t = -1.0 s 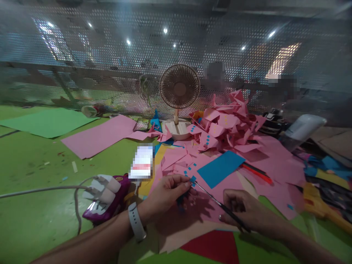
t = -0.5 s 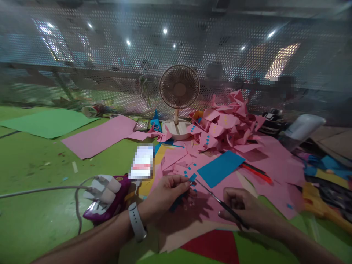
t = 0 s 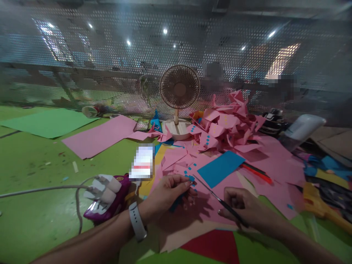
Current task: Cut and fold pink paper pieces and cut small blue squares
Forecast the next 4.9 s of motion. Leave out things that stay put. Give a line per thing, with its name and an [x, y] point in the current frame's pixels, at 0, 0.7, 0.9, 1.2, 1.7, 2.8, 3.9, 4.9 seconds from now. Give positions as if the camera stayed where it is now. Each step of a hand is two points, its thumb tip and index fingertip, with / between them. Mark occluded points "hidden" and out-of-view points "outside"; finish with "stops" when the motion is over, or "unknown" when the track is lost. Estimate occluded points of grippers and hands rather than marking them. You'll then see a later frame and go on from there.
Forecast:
right hand: [217, 215]/[232, 210] [217, 222]/[230, 216] [217, 222]/[230, 216] [218, 223]/[230, 216] [216, 224]/[231, 215] [217, 216]/[230, 214] [218, 222]/[230, 217] [215, 216]/[230, 211]

